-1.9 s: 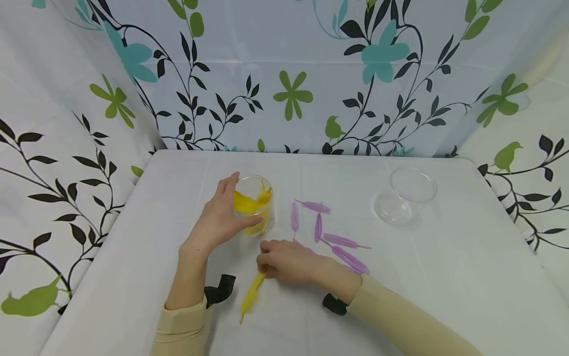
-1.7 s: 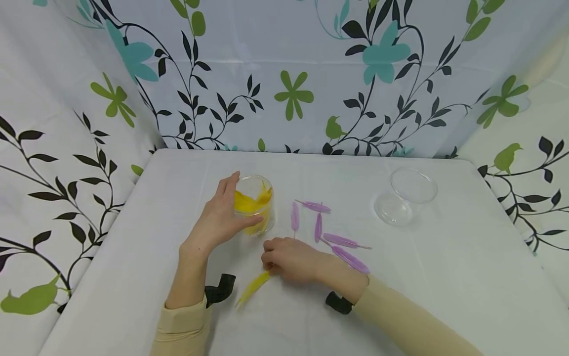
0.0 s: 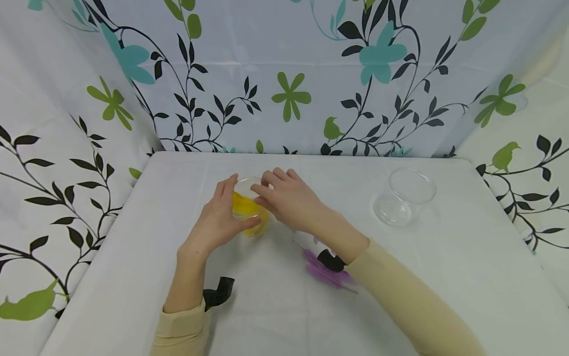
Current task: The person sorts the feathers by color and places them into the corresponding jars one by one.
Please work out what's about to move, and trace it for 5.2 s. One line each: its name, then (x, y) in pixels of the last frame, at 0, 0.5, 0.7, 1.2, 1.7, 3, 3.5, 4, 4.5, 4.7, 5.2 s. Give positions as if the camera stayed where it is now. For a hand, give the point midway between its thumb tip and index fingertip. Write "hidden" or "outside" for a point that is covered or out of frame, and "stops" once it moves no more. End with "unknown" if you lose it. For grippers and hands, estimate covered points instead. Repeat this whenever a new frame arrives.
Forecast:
clear glass jar: (405, 197) (405, 197) (405, 197) (406, 196) (397, 202) (393, 205) stops
purple feather: (342, 242) (342, 242) (342, 242) (342, 242) (342, 242) (344, 238) (369, 186) (393, 209) (376, 213) stops
left hand: (245, 196) (246, 197) (245, 197) (246, 196) (271, 190) (328, 235) (350, 189) (389, 199) (384, 191) (345, 188) (291, 227)
right hand: (252, 197) (346, 168) (385, 173) (407, 187) (398, 194) (390, 199) stops

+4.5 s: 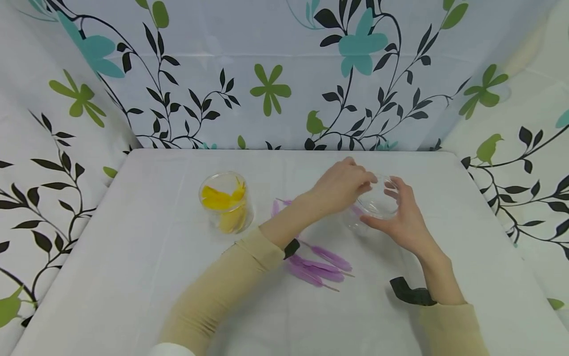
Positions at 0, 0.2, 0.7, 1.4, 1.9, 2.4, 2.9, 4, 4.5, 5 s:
purple feather: (276, 211) (275, 210) (275, 210) (280, 216) (360, 180) (381, 205) (366, 210) hidden hidden hidden
purple feather: (289, 203) (289, 203) (289, 203) (289, 203) (289, 203) (289, 203) (289, 203) (299, 210) (315, 190) (374, 189)
left hand: (364, 187) (324, 185) (271, 226) (265, 226) (331, 190) (369, 191) (368, 191) (281, 207) (296, 197) (358, 184)

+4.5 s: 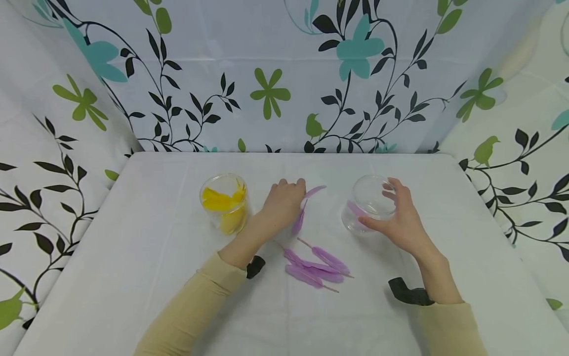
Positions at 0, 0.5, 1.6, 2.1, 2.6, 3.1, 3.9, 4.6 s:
purple feather: (314, 191) (371, 189) hidden hidden hidden hidden hidden hidden
purple feather: (298, 223) (298, 223) (298, 223) (301, 216) (318, 195) (369, 189) (371, 206) hidden
left hand: (296, 198) (357, 185) (307, 201) (286, 225) (302, 204) (346, 188) (367, 201) (289, 238)

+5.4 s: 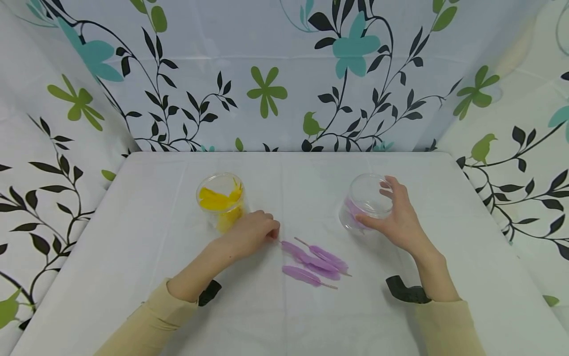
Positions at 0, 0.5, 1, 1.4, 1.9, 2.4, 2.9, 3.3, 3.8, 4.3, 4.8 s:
purple feather: (294, 250) (315, 213) (372, 189) (363, 207) hidden hidden hidden hidden hidden hidden hidden
purple feather: (327, 257) (327, 257) (327, 257) (327, 257) (327, 257) (328, 256) (326, 234) (344, 179) (363, 193) (358, 209) hidden
left hand: (270, 239) (286, 211) (340, 186) (356, 190) (353, 193) (297, 237) (291, 241) (307, 201) (337, 181) (356, 195) (339, 196)

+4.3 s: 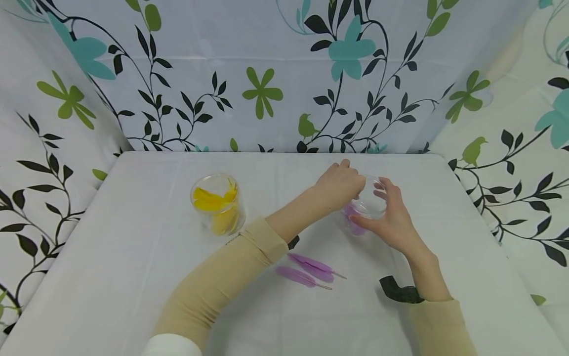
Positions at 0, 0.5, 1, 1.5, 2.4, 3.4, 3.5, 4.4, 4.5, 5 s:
purple feather: (307, 261) (307, 261) (306, 260) (307, 241) (358, 189) (352, 206) hidden hidden hidden hidden
purple feather: (317, 273) (317, 273) (317, 273) (317, 273) (317, 273) (317, 273) (317, 273) (315, 262) (315, 262) (333, 227)
left hand: (351, 197) (334, 197) (277, 251) (277, 237) (329, 183) (347, 193) (342, 194) (281, 255) (281, 255) (295, 226)

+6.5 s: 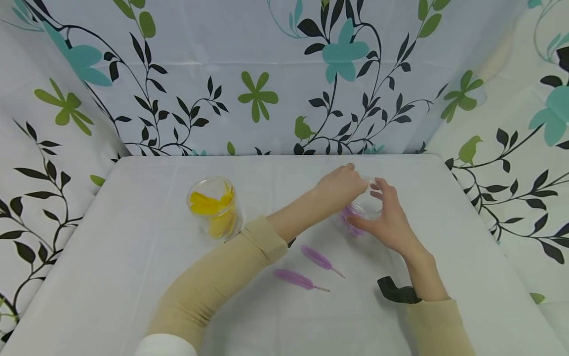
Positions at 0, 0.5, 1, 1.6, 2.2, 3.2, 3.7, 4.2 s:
purple feather: (294, 279) (294, 279) (296, 279) (303, 273) (328, 195) (354, 207) (354, 210) hidden
left hand: (349, 193) (317, 220) (276, 274) (279, 268) (305, 200) (349, 193) (353, 196) (347, 201)

